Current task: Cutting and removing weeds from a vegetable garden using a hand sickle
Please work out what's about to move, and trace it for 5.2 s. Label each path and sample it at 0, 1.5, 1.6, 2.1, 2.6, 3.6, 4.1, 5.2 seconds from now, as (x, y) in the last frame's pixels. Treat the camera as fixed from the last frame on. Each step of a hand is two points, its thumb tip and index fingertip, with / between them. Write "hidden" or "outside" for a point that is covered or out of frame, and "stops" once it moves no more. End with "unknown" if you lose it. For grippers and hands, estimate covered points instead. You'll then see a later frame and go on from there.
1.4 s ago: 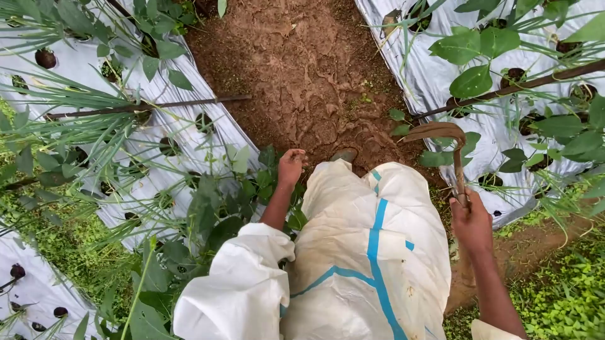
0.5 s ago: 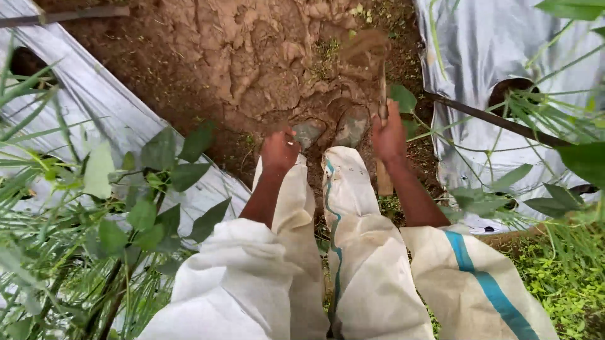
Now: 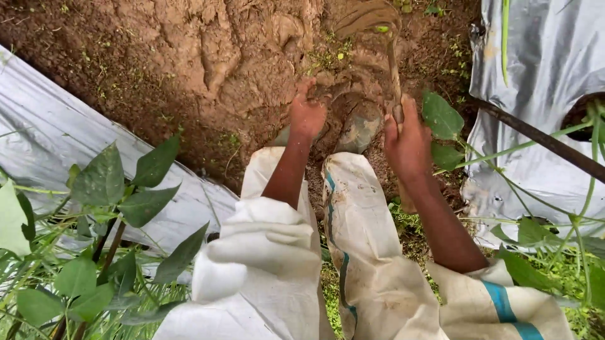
hand sickle with wooden handle: (394, 76) (393, 125) (391, 137) (437, 293) outside outside outside outside
small muddy tuft of weeds: (330, 57) (334, 74) (333, 85) (388, 224) outside hidden hidden hidden
left hand: (313, 84)/(316, 78) (341, 83)/(329, 74) (337, 96)/(325, 84) (357, 242)/(356, 199) outside unknown
right hand: (385, 123)/(396, 102) (387, 152)/(383, 141) (386, 164)/(382, 153) (426, 325)/(416, 298) outside outside outside outside

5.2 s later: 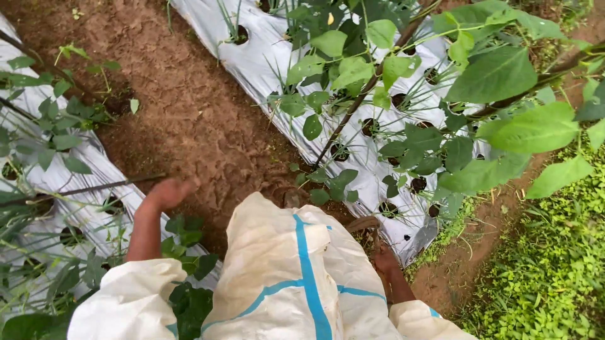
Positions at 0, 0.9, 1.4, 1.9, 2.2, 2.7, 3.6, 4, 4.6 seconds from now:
hand sickle with wooden handle: (376, 240) (346, 201) hidden hidden hidden hidden (226, 23) outside outside
left hand: (198, 178)/(186, 191) (139, 180)/(132, 162) unknown
right hand: (375, 246)/(375, 251) (349, 211)/(351, 212) (340, 213)/(343, 217) unknown

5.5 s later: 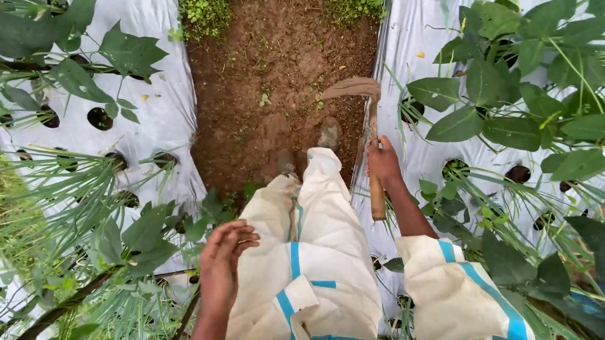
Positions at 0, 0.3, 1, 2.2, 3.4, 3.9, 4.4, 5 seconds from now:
hand sickle with wooden handle: (373, 127) (340, 122) (325, 78) (270, 112) (265, 58) (242, 80) (276, 52) (293, 28)
left hand: (233, 235)/(242, 227) (296, 179)/(289, 166) (265, 160)/(267, 159) (240, 161)/(241, 156) (215, 161)/(215, 155) (209, 155)/(211, 150) (233, 143)/(235, 139) (248, 125)/(249, 121)
right hand: (368, 147)/(367, 147) (336, 130)/(337, 128) (322, 87)/(321, 86) (269, 117)/(269, 121) (266, 61)/(262, 62) (242, 87)/(242, 91) (274, 58)/(270, 61) (286, 34)/(285, 37)

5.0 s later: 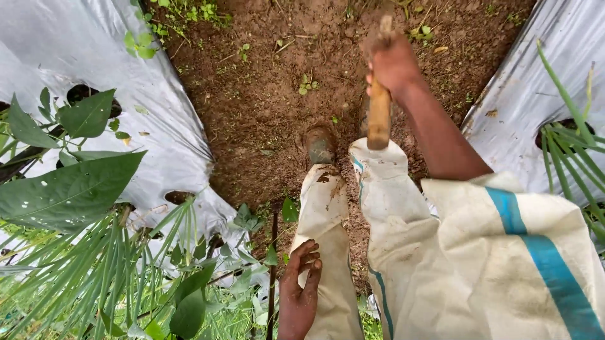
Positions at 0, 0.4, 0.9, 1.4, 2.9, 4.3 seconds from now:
hand sickle with wooden handle: (385, 33) (331, 137) (418, 61) (478, 54) (527, 206) (452, 191)
left hand: (317, 264)/(313, 244) (323, 258)/(319, 237) (333, 263)/(328, 241) (346, 262)/(344, 245) (320, 254)/(310, 218) (333, 67)/(340, 67)
right hand: (368, 48)/(364, 50) (327, 147)/(324, 132) (419, 80)/(414, 74) (470, 83)/(470, 86) (504, 247)/(506, 230) (430, 204)/(427, 204)

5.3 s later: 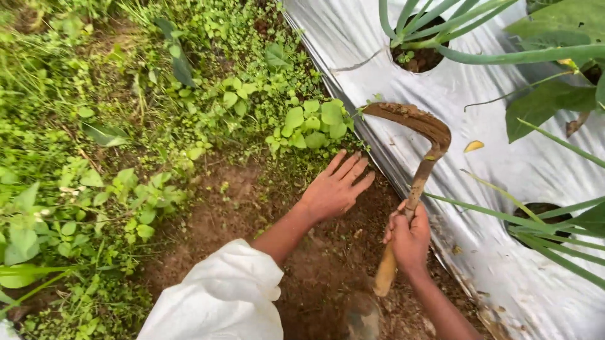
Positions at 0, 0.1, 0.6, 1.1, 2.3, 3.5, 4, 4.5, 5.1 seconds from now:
hand sickle with wooden handle: (423, 175) (426, 174) (393, 188) (410, 167) (367, 191) (389, 167) (391, 179) (376, 202) (396, 194)
left hand: (355, 196)/(374, 175) (341, 182)/(362, 154) (323, 171)/(310, 128) (318, 171)/(308, 131) (311, 161)/(300, 133) (299, 155)/(295, 155) (299, 160)/(295, 158) (329, 173)/(299, 151) (315, 167)/(299, 158)
right hand: (398, 217)/(400, 210) (401, 214)/(402, 208) (377, 217)/(379, 213) (374, 199)/(377, 191) (356, 226)/(357, 215) (367, 201)/(368, 196) (366, 213)/(367, 205) (360, 233)/(359, 226) (381, 222)/(379, 217)

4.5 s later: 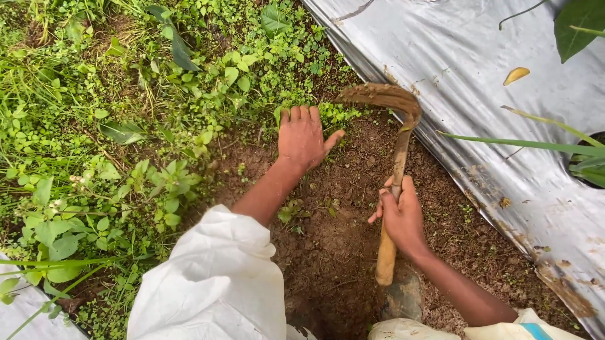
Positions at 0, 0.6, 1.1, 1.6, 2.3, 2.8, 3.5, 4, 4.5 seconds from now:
hand sickle with wooden handle: (401, 159) (422, 145) (411, 159) (398, 168) (429, 127) (425, 152) (389, 189) (402, 153) (387, 165)
left hand: (343, 135)/(309, 117) (330, 134)/(312, 126) (321, 132)/(310, 127) (317, 136)/(310, 139) (315, 143)/(310, 143) (314, 144)/(307, 145) (309, 144)/(305, 144) (310, 145)/(306, 145) (311, 158)/(308, 155)
right hand: (386, 195)/(384, 188) (408, 180)/(405, 174) (393, 195)/(392, 188) (390, 201)/(387, 193) (398, 169)/(400, 162) (390, 193)/(391, 184) (370, 224)/(369, 212) (380, 185)/(380, 174) (375, 199)/(377, 176)

